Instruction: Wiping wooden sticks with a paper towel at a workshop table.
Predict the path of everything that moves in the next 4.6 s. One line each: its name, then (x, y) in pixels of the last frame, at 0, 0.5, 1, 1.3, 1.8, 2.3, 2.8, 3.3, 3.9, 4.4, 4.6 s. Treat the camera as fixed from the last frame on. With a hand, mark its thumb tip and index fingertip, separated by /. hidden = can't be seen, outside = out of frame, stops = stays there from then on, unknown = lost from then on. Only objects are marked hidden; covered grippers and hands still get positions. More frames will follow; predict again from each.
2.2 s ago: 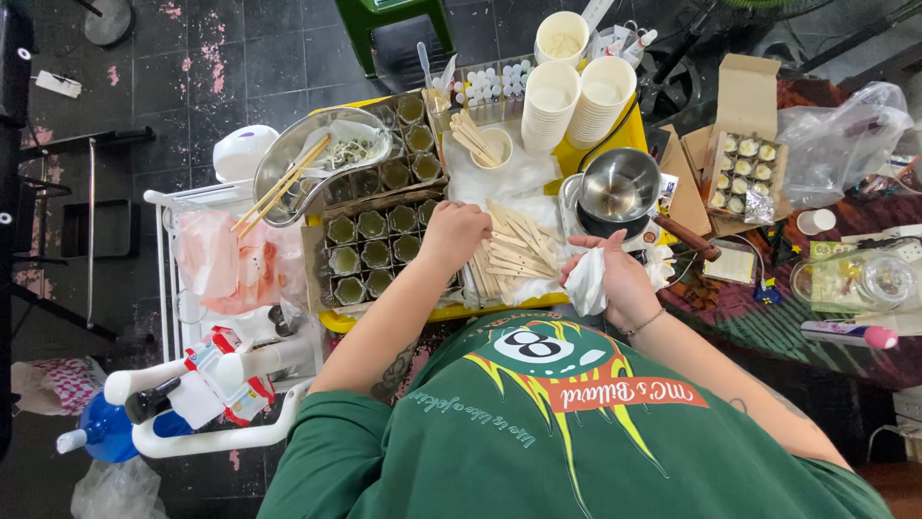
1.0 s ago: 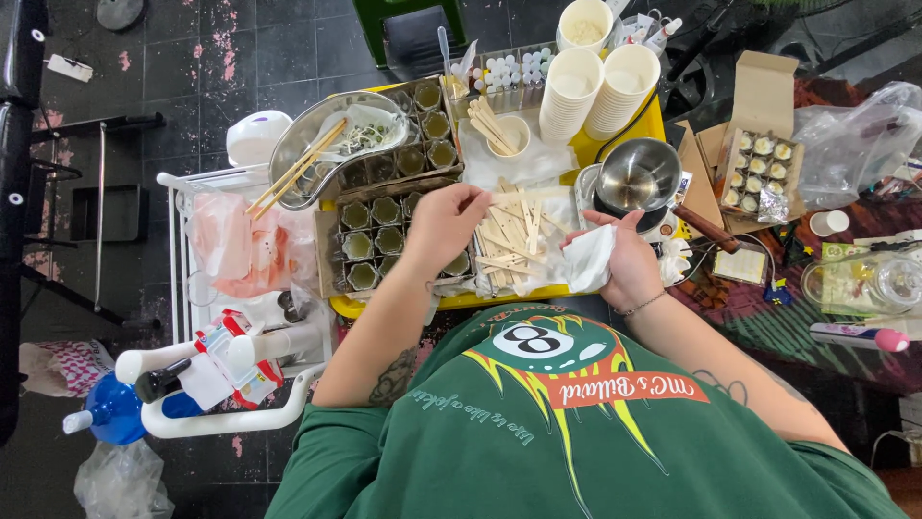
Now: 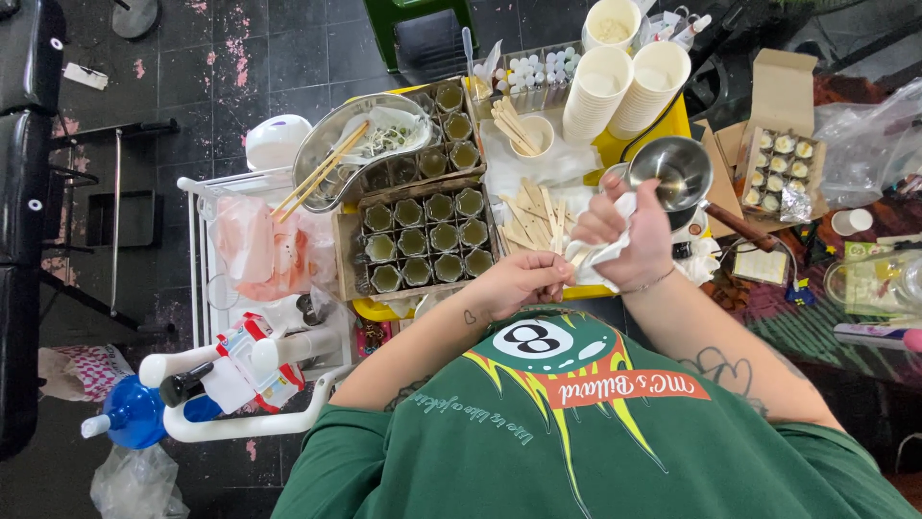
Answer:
white paper towel: (605, 238) (602, 238) (581, 265) (597, 265) (600, 257) (607, 261) (598, 259) (587, 246) (608, 252) (608, 237) (613, 237)
flat wooden stick: (579, 259) (608, 221) (558, 229) (513, 130) hidden hidden hidden hidden hidden hidden hidden
flat wooden stick: hidden hidden hidden hidden hidden hidden (554, 198) (580, 234) (582, 263) stops
left hand: (565, 270)/(568, 283) (570, 279)/(557, 271) (544, 221)/(544, 213) (502, 113)/(497, 114) (527, 140)/(509, 144) (541, 216)/(545, 218) (541, 222)/(546, 213) (566, 261)/(561, 263) (575, 273)/(576, 281) (573, 263)/(566, 260) (573, 270)/(565, 250)
right hand: (653, 172)/(614, 187) (656, 185)/(582, 199) (617, 198)/(536, 218) (637, 199)/(559, 218) (645, 196)/(564, 214) (651, 199)/(574, 219) (630, 200)/(593, 217) (625, 195)/(590, 192) (639, 179)/(600, 191) (653, 171)/(593, 190) (670, 155)/(606, 174)

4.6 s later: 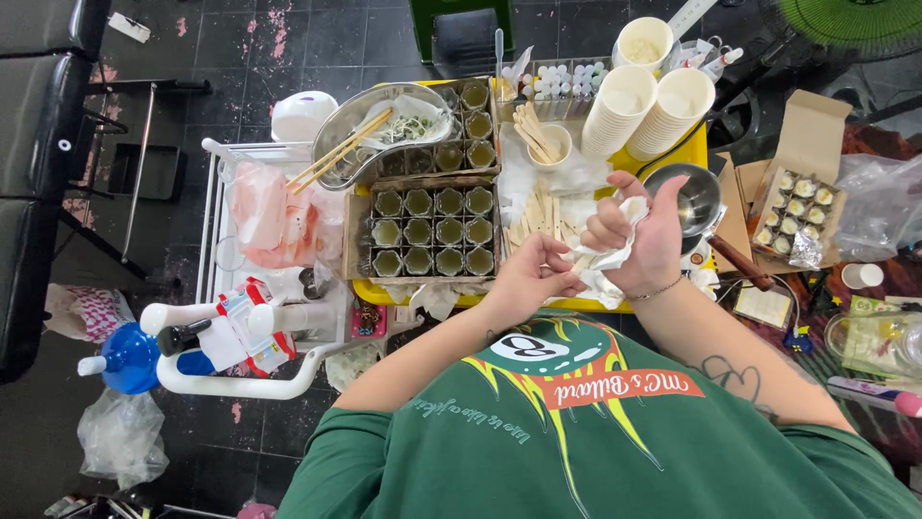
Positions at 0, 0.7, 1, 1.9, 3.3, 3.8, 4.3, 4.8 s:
white paper towel: (614, 245) (568, 266) (574, 271) (596, 274) (570, 262) (565, 260) (577, 273) (594, 242)
flat wooden stick: (579, 264) (551, 243) (564, 247) (513, 132) hidden hidden hidden hidden
flat wooden stick: hidden hidden hidden hidden (564, 216) (558, 238) (569, 251) (568, 247)
left hand: (571, 273)/(566, 253) (539, 222)/(539, 212) (559, 249)/(565, 231) (504, 102)/(506, 100) (562, 238)/(562, 203) (551, 221)/(554, 214) (559, 246)/(558, 238) (564, 252)/(552, 252)
right hand: (681, 172)/(615, 182) (588, 214)/(527, 245) (593, 212)/(535, 247) (622, 218)/(555, 240) (595, 204)/(546, 217) (585, 210)/(530, 225) (604, 204)/(543, 231) (621, 182)/(613, 160)

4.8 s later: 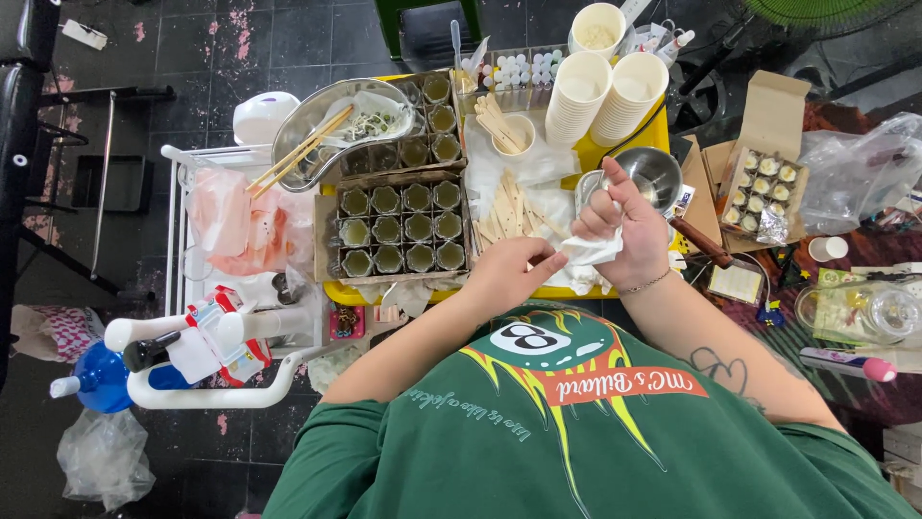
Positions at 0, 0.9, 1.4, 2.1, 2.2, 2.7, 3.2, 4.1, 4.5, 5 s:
white paper towel: (592, 248) (595, 243) (606, 257) (586, 272) (585, 271) (587, 273) (577, 261) (565, 280) (564, 281) (586, 242)
flat wooden stick: (566, 254) (558, 268) (491, 193) (506, 127) (505, 127) hidden hidden hidden hidden hidden
flat wooden stick: hidden hidden hidden hidden hidden hidden (508, 190) (544, 238) (551, 249) (555, 237)
left hand: (564, 259)/(550, 259) (546, 278)/(536, 291) (485, 196)/(478, 196) (501, 125)/(493, 130) (504, 135)/(495, 137) (527, 220)/(513, 197) (515, 190)/(514, 184) (535, 216)/(539, 219) (548, 240)/(550, 237) (543, 244)/(539, 249)
right hand: (617, 186)/(609, 164) (630, 179)/(589, 187) (636, 203)/(623, 195) (593, 272)/(587, 217) (592, 271)/(584, 217) (593, 273)/(587, 217) (575, 249)/(577, 210) (569, 208)/(534, 238) (568, 211)/(532, 246) (605, 178)/(596, 154)

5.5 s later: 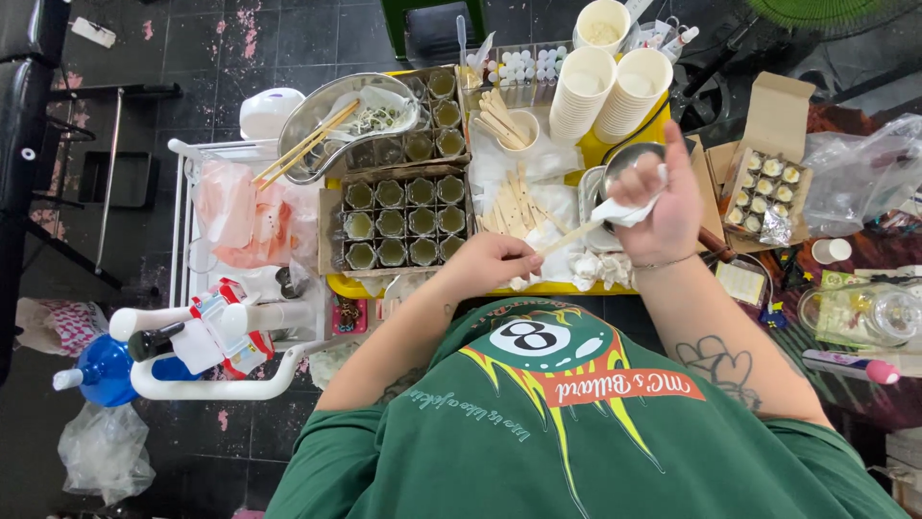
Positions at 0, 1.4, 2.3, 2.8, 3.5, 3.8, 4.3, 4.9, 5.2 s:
white paper towel: (627, 206) (631, 281) (599, 235) (575, 226) (609, 239) (614, 240) (575, 251) (566, 269) (577, 270)
flat wooden stick: (565, 239) (518, 139) hidden hidden hidden hidden hidden hidden hidden
flat wooden stick: hidden hidden (509, 212) (557, 238) (574, 266) (573, 271) (554, 235) (560, 254) (511, 170)
left hand: (537, 263)/(535, 273) (517, 136)/(507, 124) (508, 231)/(503, 199) (546, 266)/(551, 266) (567, 276)/(575, 287) (570, 281)/(579, 281) (555, 290)/(545, 243) (550, 247)/(555, 229) (475, 153)/(477, 140)
right hand: (680, 145)/(667, 128) (666, 221)/(645, 222) (585, 240)/(596, 203) (579, 223)/(584, 181) (658, 177)/(617, 185) (666, 180)/(614, 188) (633, 191)/(542, 216) (594, 219)/(524, 240) (608, 222)/(532, 245)

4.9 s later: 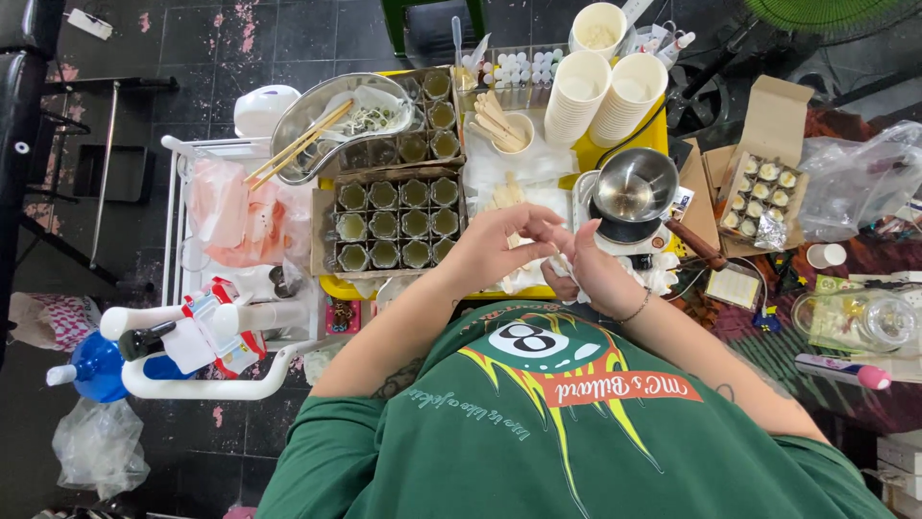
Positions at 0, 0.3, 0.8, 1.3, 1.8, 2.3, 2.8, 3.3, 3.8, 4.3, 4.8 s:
white paper towel: (565, 268) (576, 269) (591, 271) (592, 269) (591, 271) (592, 272) (597, 271) (588, 268) (562, 245) (555, 270) (562, 279)
flat wooden stick: (559, 252) (511, 168) (512, 134) hidden hidden hidden hidden hidden hidden hidden hidden
flat wooden stick: hidden hidden hidden hidden hidden (490, 162) (468, 97) (493, 144) (531, 227) stops
left hand: (550, 245)/(554, 228) (476, 150)/(478, 138) (502, 133)/(497, 130) (542, 229)/(523, 213) (536, 230)/(517, 193) (506, 186)/(512, 187) (482, 111)/(491, 113) (506, 173)/(511, 169) (527, 223)/(534, 217) (547, 243)/(535, 236) (520, 225)/(520, 227)
right hand: (594, 218)/(523, 238) (607, 221)/(531, 244) (621, 223)/(550, 250) (620, 218)/(550, 252) (618, 222)/(551, 257) (622, 223)/(554, 259) (623, 225)/(558, 259) (584, 230)/(562, 234) (551, 224)/(547, 205) (562, 212)/(524, 233) (572, 217)/(517, 234)

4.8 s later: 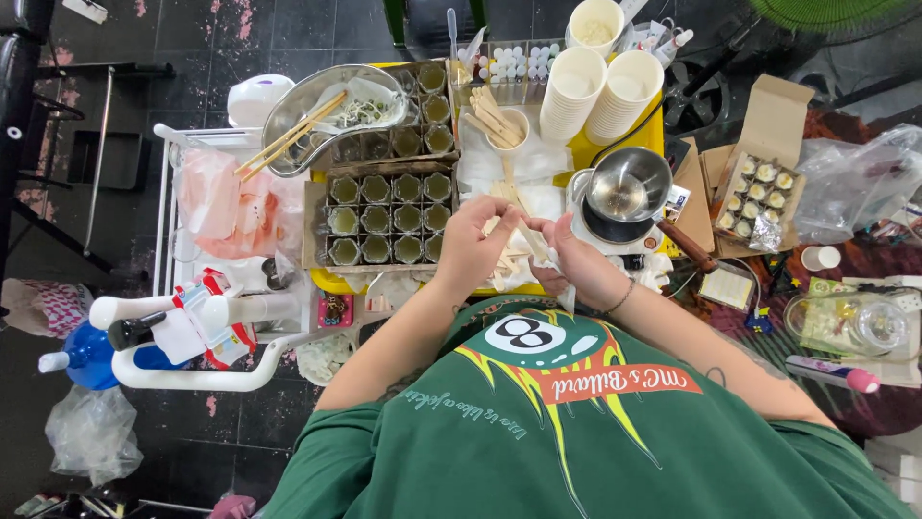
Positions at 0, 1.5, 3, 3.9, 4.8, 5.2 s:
white paper towel: (556, 270) (602, 224) (615, 253) (588, 214) (626, 213) (642, 204)
flat wooden stick: (527, 221) (544, 256) hidden hidden hidden hidden
flat wooden stick: hidden hidden hidden (556, 222) (590, 244) (600, 240)
left hand: (516, 215)/(515, 217) (515, 272)/(517, 280) (530, 192)/(513, 173) (559, 226)/(567, 215) (586, 257)/(588, 269) (592, 248)/(587, 271)
right hand: (568, 208)/(512, 225) (644, 159)/(621, 149) (640, 200)/(602, 206) (588, 198)/(592, 181) (704, 140)/(646, 144) (716, 136)/(661, 138)

